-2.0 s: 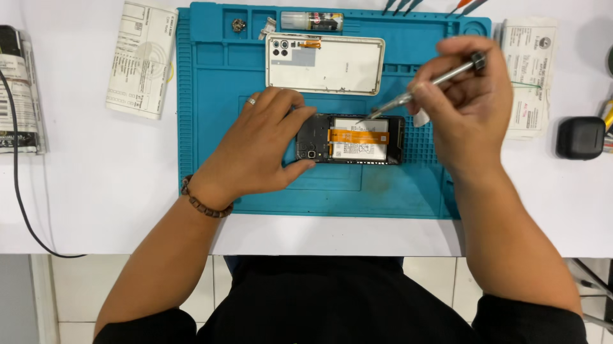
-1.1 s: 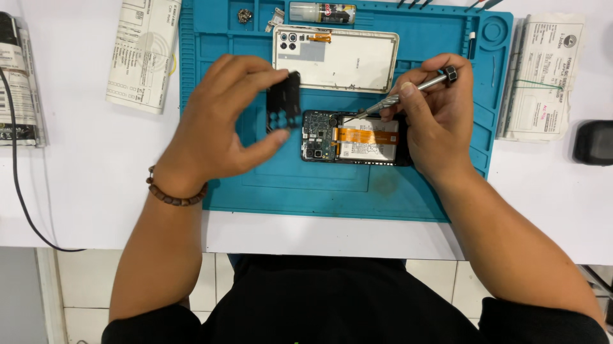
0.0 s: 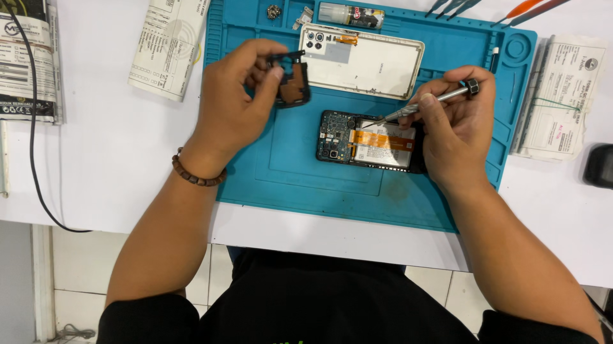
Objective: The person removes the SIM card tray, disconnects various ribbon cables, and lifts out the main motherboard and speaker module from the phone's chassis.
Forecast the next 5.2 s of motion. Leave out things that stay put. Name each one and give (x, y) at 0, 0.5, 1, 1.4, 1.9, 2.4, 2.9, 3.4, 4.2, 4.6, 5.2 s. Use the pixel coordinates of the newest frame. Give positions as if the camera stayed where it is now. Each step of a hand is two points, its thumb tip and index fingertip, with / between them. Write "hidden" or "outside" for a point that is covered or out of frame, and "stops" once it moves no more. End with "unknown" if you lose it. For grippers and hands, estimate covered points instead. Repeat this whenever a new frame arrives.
black phone chassis with battery: (371, 141) (371, 141) (371, 141) (371, 141) (377, 144) (364, 142) (359, 141) (356, 147) (356, 153) stops
silver screwdriver: (421, 106) (418, 107) (418, 108) (441, 100) (503, 88) (487, 97) (461, 94) (450, 92) stops
black motherboard cover with copper patch: (290, 80) (269, 73) stops
metal opening pick: (459, 133) (459, 133) (459, 133) (459, 133) (459, 133) (459, 133) (459, 133) (458, 130) (455, 124) (470, 113) (433, 128)
black speaker module: (419, 150) (419, 150) (419, 150) (419, 150) (422, 150) (409, 144) (405, 146) (400, 152) (398, 163) stops
left hand: (278, 74)/(288, 57) (263, 63)/(266, 44) (260, 63)/(258, 49) (288, 76)/(282, 51) (366, 175)/(390, 125) (351, 173)/(367, 130) (359, 185)/(377, 121) (357, 181)/(368, 133) (347, 177)/(391, 145) (350, 151)/(402, 149) (346, 149)/(395, 149)
right hand: (429, 100)/(451, 86) (425, 100)/(448, 87) (425, 101)/(449, 88) (445, 96)/(471, 82) (506, 86)/(558, 74) (479, 87)/(526, 46) (453, 87)/(491, 60) (450, 137)/(461, 120) (449, 142)/(455, 125) (463, 130)/(469, 121) (421, 149)/(411, 139)

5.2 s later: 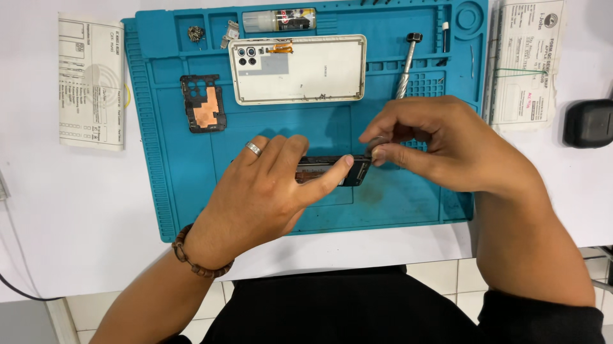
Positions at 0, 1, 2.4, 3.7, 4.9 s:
black phone chassis with battery: (311, 171) (312, 171) (297, 162) stops
black motherboard cover with copper patch: (203, 103) (203, 103) (203, 103) hidden (244, 84)
metal opening pick: (374, 147) (373, 153) hidden (343, 162) (438, 70)
black speaker module: (359, 172) (359, 175) (364, 162) (240, 80) hidden
left hand: (301, 171)/(350, 163) (306, 172)/(353, 161) (310, 194)/(324, 144) (242, 90)/(237, 111) (256, 88)/(241, 71)
right hand: (376, 160)/(365, 149) (377, 158)/(363, 149) (383, 159)/(380, 146) (349, 145)/(355, 142) (442, 73)/(449, 68)

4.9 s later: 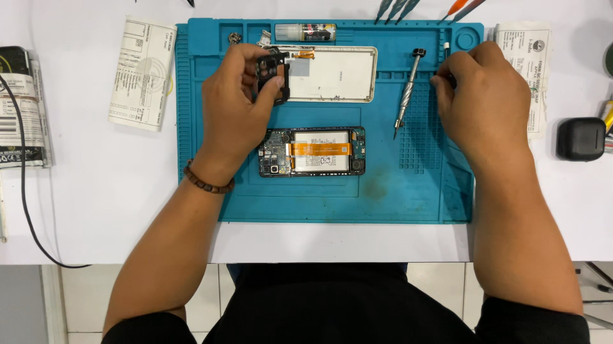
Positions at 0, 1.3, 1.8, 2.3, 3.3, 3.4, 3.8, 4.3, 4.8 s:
black phone chassis with battery: (312, 152) (311, 156) (336, 155) (344, 165) (345, 168) (341, 165) (333, 167) (331, 171) (329, 178)
small green circuit board: (358, 148) (355, 141) (358, 124) (363, 129) (353, 130) (349, 126) (341, 130) (337, 134) (345, 142)
left hand: (281, 81)/(271, 66) (339, 183)/(330, 136) (338, 157)/(335, 139) (349, 176)/(341, 155) (344, 171)/(334, 134) (340, 166)/(333, 122) (329, 154)/(329, 136) (329, 153)/(333, 137) (335, 158)/(344, 132)
right hand: (441, 86)/(447, 81) (359, 162)/(357, 114) (366, 136)/(375, 132) (369, 146)/(374, 145) (354, 153)/(356, 151) (351, 151)/(361, 142) (348, 160)/(368, 127) (342, 161)/(360, 132) (367, 133)/(374, 116)

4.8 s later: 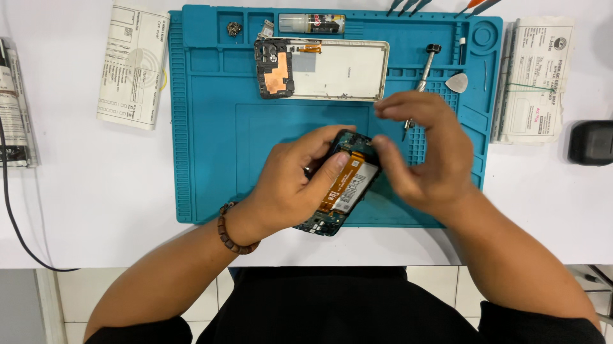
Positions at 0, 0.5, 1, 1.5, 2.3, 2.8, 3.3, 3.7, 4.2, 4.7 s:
black phone chassis with battery: (338, 183) (322, 182) (318, 184) (318, 183) (314, 185) (315, 181) (323, 171) (330, 173) (324, 176) (322, 175)
metal opening pick: (457, 82) (455, 81) (366, 150) (357, 148) (359, 151) (383, 120) (380, 126) hidden hidden hidden
small green circuit board: (356, 145) (356, 155) (359, 165) (359, 166) (359, 172) (353, 161) (347, 138) (352, 139) stops
left hand: (346, 163)/(355, 135) (338, 165)/(349, 147) (340, 170)/(350, 149) (342, 171)/(344, 157) (343, 173)/(342, 160) (336, 168)/(343, 153) (328, 157)/(327, 143) (338, 166)/(333, 142) (340, 166)/(336, 147) (339, 166)/(335, 148)
right hand: (381, 137)/(391, 120) (461, 91)/(469, 81) (376, 150)/(358, 151) (364, 150)/(360, 142) (360, 149)/(356, 146) (391, 124)/(387, 119) (380, 143)/(384, 131) (360, 155)/(373, 146) (363, 157)/(372, 155) (364, 157)/(371, 155)

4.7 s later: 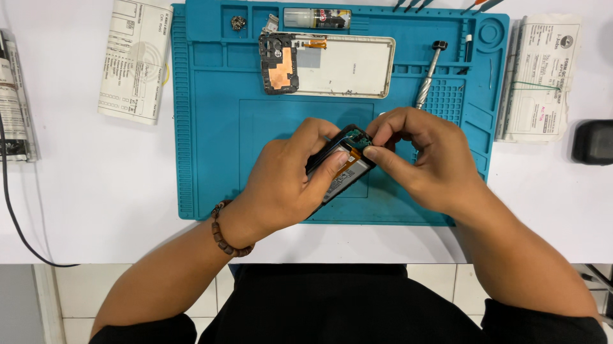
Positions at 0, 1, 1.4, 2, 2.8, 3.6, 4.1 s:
black phone chassis with battery: (328, 172) (324, 168) (313, 171) (309, 172) (319, 178) (318, 112) (327, 138)
small green circuit board: (358, 139) (398, 91) (406, 70) (379, 77) stops
small camera module: hidden hidden hidden hidden hidden (292, 56) (322, 87)
left hand: (345, 162)/(341, 145) (337, 155)/(335, 132) (335, 162)/(344, 135) (329, 171)/(342, 134) (329, 176)/(332, 120) (322, 146)/(296, 69) (326, 154)/(319, 91)
right hand: (370, 155)/(377, 152) (404, 109)/(415, 101) (410, 84)/(416, 67) (386, 87)/(389, 69) (361, 167)/(348, 140) (357, 169)/(361, 117) (356, 165)/(351, 146)

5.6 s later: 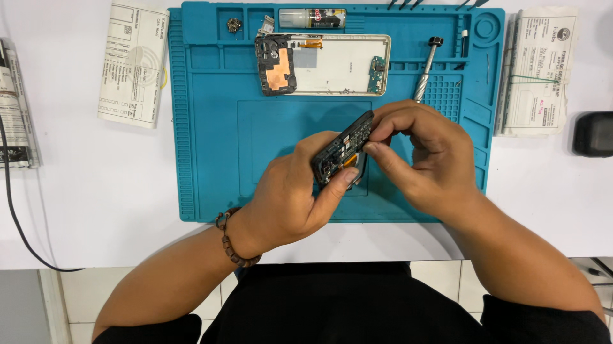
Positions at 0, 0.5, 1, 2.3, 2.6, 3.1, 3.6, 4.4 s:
black phone chassis with battery: (342, 161) (340, 158) (343, 163) (355, 172) (344, 166) (330, 169) stops
small camera module: (346, 140) (337, 126) (341, 126) (354, 145) (398, 103) (351, 73) (333, 74) (333, 74)
left hand: (349, 183)/(342, 144) (343, 167)/(330, 128) (344, 170)/(336, 131) (355, 188)/(349, 127) (339, 165)/(340, 115) (327, 157)/(329, 118) stops
right hand: (369, 148)/(378, 145) (378, 157)/(385, 152) (373, 153)/(373, 138) (358, 152)/(363, 156) (403, 111)/(406, 118) (370, 82)/(375, 79) (349, 77)/(358, 78) (333, 132)/(333, 125)

